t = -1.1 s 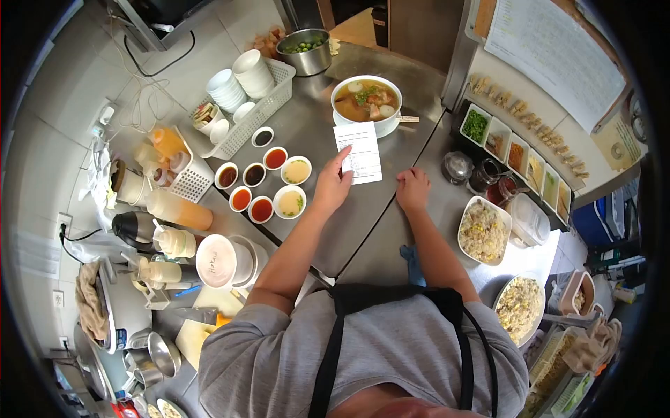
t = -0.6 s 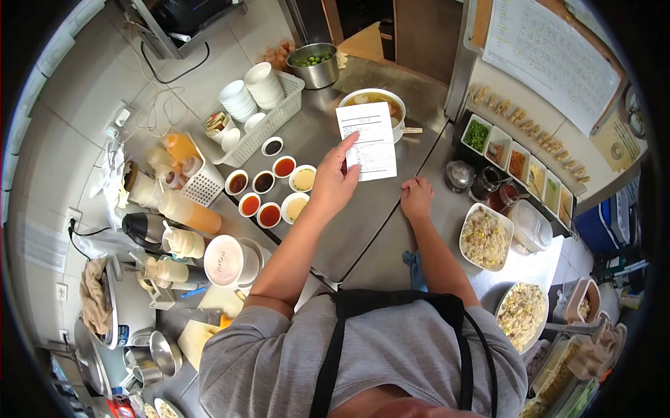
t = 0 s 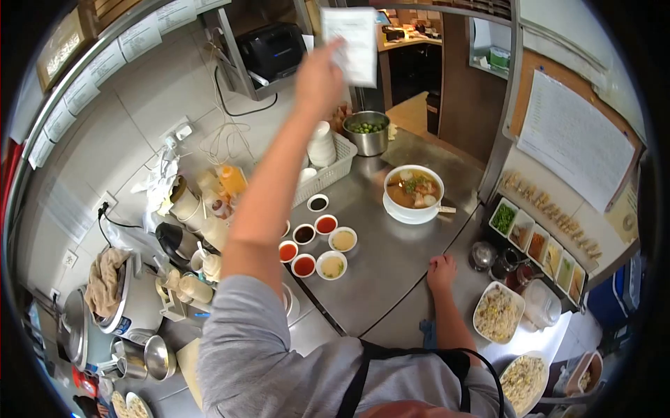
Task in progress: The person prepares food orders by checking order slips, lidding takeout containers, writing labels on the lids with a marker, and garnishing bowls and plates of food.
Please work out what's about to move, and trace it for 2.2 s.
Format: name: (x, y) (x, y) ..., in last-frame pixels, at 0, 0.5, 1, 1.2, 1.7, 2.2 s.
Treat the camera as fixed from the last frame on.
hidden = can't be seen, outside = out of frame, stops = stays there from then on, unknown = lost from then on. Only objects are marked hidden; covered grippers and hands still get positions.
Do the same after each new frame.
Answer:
small white sauce dish: (307, 175) (307, 175) (307, 175) (307, 175) (303, 178) (318, 162)

